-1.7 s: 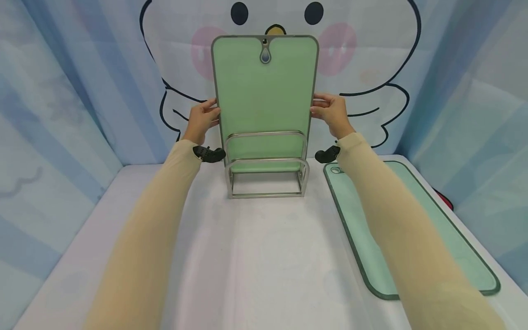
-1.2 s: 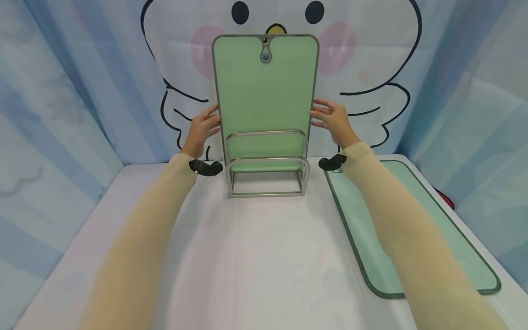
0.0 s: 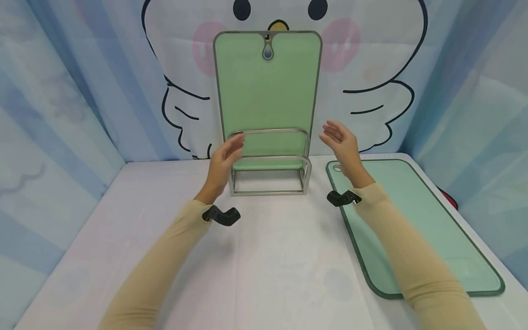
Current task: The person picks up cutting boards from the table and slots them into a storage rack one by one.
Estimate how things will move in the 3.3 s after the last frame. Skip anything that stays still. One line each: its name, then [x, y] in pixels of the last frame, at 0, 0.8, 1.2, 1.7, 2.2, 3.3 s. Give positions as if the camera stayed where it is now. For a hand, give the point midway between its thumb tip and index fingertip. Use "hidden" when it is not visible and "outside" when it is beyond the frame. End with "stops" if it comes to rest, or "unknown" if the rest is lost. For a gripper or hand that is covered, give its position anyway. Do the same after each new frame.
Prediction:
left hand: [245, 143] [293, 171] [312, 177] [326, 188] [336, 199] [337, 200]
right hand: [324, 129] [345, 149] [366, 152] [384, 160] [400, 172] [434, 186]

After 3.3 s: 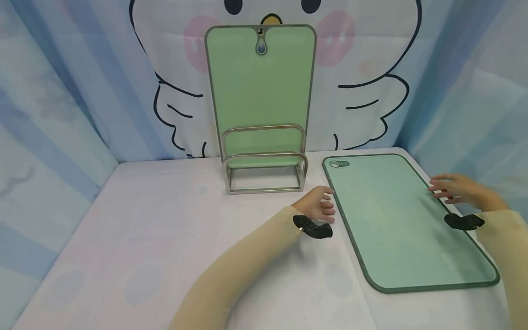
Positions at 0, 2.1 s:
left hand: [333, 196] [346, 193]
right hand: [430, 180] [440, 188]

